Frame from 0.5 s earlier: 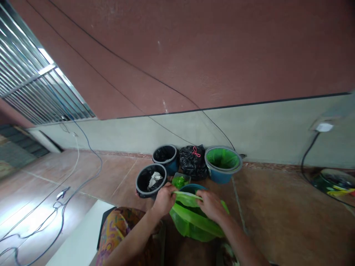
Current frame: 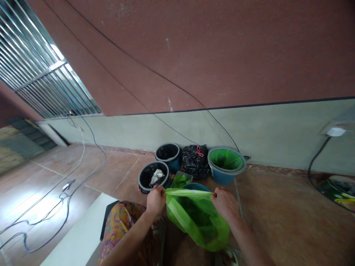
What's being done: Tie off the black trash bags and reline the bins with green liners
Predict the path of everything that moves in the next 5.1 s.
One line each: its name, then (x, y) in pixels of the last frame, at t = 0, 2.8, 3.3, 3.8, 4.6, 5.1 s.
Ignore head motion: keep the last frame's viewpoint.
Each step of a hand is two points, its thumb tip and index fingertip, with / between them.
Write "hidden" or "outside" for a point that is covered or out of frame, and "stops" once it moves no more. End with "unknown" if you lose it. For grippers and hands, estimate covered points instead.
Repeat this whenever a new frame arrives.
green plastic bin liner: (197, 216) (193, 214) (203, 215) (192, 202) (195, 209) (195, 205)
left hand: (162, 193)/(166, 194) (174, 195)/(176, 198) unknown
right hand: (216, 193)/(216, 197) (211, 200)/(210, 202) (220, 203)/(217, 205) (222, 198)/(223, 203) (215, 199)/(215, 200) (217, 193)/(216, 196)

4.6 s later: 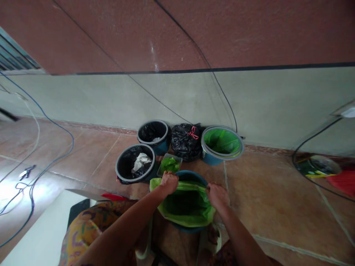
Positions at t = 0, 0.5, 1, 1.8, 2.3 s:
left hand: (176, 184)/(176, 185) (169, 174)/(172, 174) (180, 182)/(183, 177) (179, 173)/(179, 175) (180, 168)/(179, 169)
right hand: (208, 190)/(207, 191) (211, 184)/(209, 186) (211, 180)/(209, 180) (210, 182)/(208, 185) (210, 180)/(208, 184)

